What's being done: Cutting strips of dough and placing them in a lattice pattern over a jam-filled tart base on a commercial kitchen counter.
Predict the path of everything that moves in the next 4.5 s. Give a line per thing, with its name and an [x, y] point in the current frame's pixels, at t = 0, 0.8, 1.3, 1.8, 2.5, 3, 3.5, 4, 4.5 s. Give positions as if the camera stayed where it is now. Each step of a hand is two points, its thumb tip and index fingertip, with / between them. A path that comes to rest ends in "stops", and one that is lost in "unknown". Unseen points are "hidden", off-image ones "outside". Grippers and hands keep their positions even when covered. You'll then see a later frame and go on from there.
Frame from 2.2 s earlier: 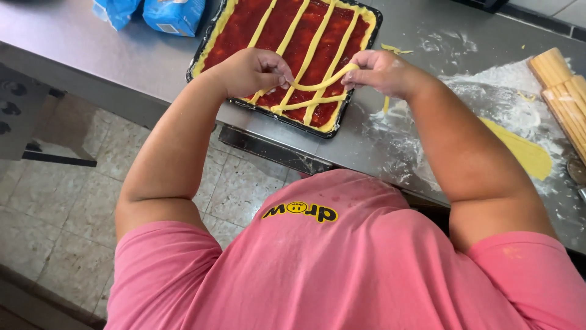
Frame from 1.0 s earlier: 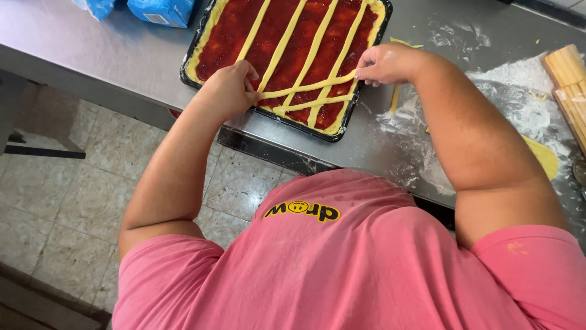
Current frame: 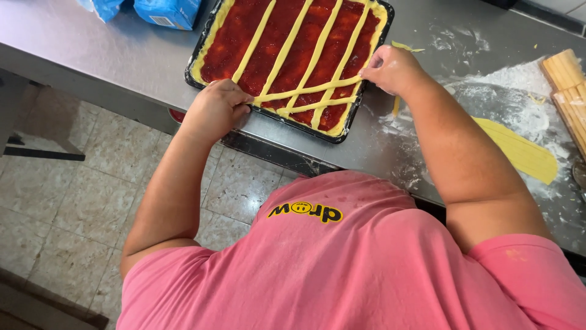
medium yellow dough strip: hidden hidden hidden [479, 145] [498, 155] stops
metal wheel dough cutter: [581, 183] [581, 183] [581, 183] [581, 183] [581, 189] [580, 192] [575, 166] [533, 148] [521, 154]
left hand: [248, 108]/[252, 98] [245, 105]/[247, 102] [354, 115]/[349, 119] [416, 121]/[412, 119] [431, 136]/[427, 127] [448, 146]/[453, 132] [436, 151]/[446, 137] [456, 157]/[461, 139] [436, 163]/[442, 149]
right hand: [363, 72]/[372, 74] [372, 69]/[378, 72] [433, 79]/[419, 76] [545, 144]/[543, 146] [565, 188]/[566, 186] [585, 214]/outside outside [569, 163]/[565, 151] [561, 165]/[552, 156]

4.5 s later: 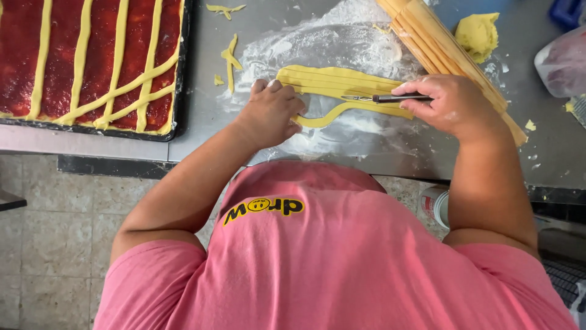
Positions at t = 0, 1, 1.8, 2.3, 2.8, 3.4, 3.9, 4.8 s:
medium yellow dough strip: [352, 105] [335, 115] [330, 119] [343, 109] [346, 107] [347, 106] [360, 102] [361, 105]
metal wheel dough cutter: [379, 98] [323, 115] [330, 115] [343, 110] [360, 103] [397, 90] [457, 108] [471, 122]
left hand: [298, 130]/[300, 113] [285, 140]/[280, 129] [284, 139]/[279, 131] [282, 136]/[279, 133] [283, 137]/[278, 134] [290, 135]/[277, 132] [342, 98]/[335, 103] [336, 104]/[330, 107]
right hand: [405, 103]/[397, 94] [339, 111]/[338, 102] [350, 110]/[349, 103] [366, 99]/[358, 98] [391, 90]/[378, 90] [427, 82]/[422, 79] [469, 125]/[473, 114] [473, 135]/[478, 125]

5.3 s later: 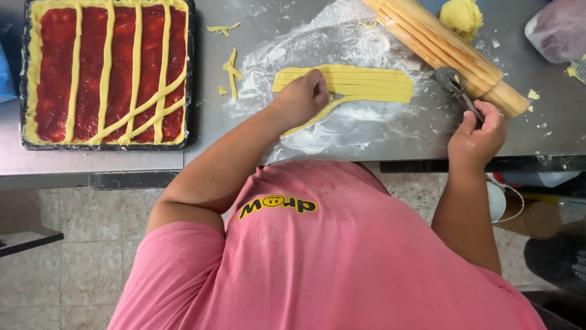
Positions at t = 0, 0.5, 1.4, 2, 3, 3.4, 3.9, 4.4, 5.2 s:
medium yellow dough strip: [346, 99] [344, 100] [353, 98] [356, 100] [344, 113] [344, 113] [286, 101] [103, 110] [70, 105]
metal wheel dough cutter: [461, 94] [461, 96] [446, 99] [458, 105] stops
small dough scrap: hidden [270, 59] [253, 65] [253, 65] [253, 65] [253, 65] [253, 65] hidden hidden
left hand: [322, 95]/[318, 94] [260, 51]/[264, 49] [300, 104]/[292, 100] [302, 123]/[303, 109] [305, 120]/[303, 114] [309, 110]/[306, 103] [241, 101]/[236, 103] [88, 110]/[77, 113] [66, 107]/[51, 111]
right hand: [473, 113]/[478, 102] [471, 115]/[476, 105] [440, 113]/[440, 106] [408, 103]/[419, 106] [392, 119]/[388, 116] [399, 104]/[398, 96] [354, 78]/[351, 73] [182, 57]/[176, 54] [146, 58]/[139, 54]

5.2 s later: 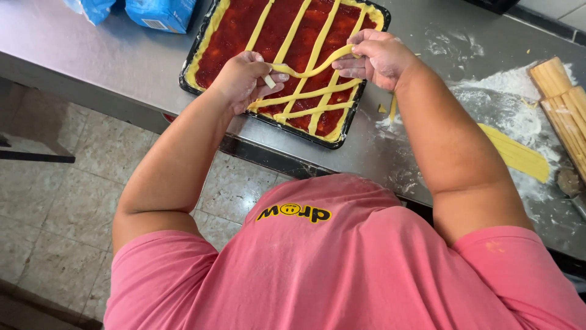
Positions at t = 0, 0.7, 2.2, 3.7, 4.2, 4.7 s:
medium yellow dough strip: [313, 72] [308, 75] [298, 72] [301, 75] stops
left hand: [270, 65]/[260, 63] [262, 79]/[257, 67] [232, 89]/[232, 81] [220, 106]/[227, 91] [234, 111]/[239, 84] [407, 146]/[407, 138]
right hand: [354, 49]/[349, 43] [351, 57]/[348, 50] [360, 57]/[359, 56] [392, 72]/[370, 53] [489, 126]/[484, 124] [560, 185]/[564, 189]

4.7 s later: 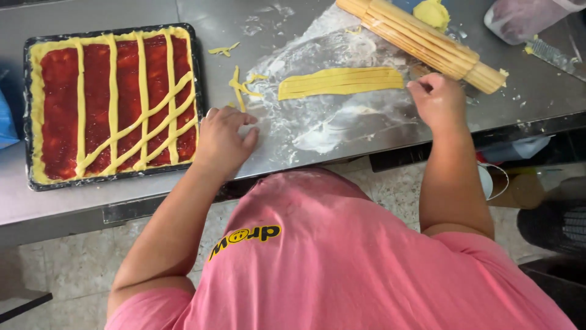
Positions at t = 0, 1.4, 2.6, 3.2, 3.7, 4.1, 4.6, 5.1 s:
metal wheel dough cutter: [423, 75] [384, 72] [352, 70] [378, 63] [399, 60] [434, 65] [454, 63] [455, 65]
left hand: [256, 130]/[253, 123] [281, 112]/[277, 105] [277, 112]/[276, 108] [277, 112]/[276, 108] [276, 114]/[275, 108] [275, 113]/[275, 108] [283, 102]/[277, 102] [290, 104]/[278, 100]
right hand: [408, 86]/[416, 87] [397, 84]/[394, 72] [366, 82]/[361, 78] [388, 81]/[383, 76] [409, 80]/[401, 74] [447, 86]/[435, 78] [449, 100]/[444, 92] [402, 83]/[413, 81]

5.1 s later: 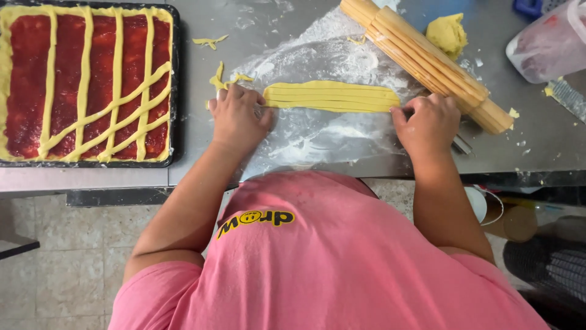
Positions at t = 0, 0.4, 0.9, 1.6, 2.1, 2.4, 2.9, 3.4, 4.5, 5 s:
long yellow dough strip: [330, 105] [330, 105] [345, 105] [366, 96] [368, 92] [364, 92] [335, 91] [320, 89] [194, 157] [68, 133]
left hand: [271, 113]/[260, 106] [268, 115]/[261, 106] [314, 107]/[311, 98] [363, 106]/[361, 101] [360, 104]/[359, 91] [351, 113]/[349, 87] [311, 109]/[316, 99] [296, 100]/[298, 96] [130, 204]/[167, 162] outside/[3, 142]
right hand: [397, 109]/[409, 109] [386, 114]/[398, 115] [390, 112]/[400, 108] [360, 112]/[380, 94] [344, 106]/[348, 103] [356, 98]/[354, 91] [362, 81]/[359, 69] [370, 79]/[366, 64] [236, 137]/[225, 119] [90, 111]/[79, 96]

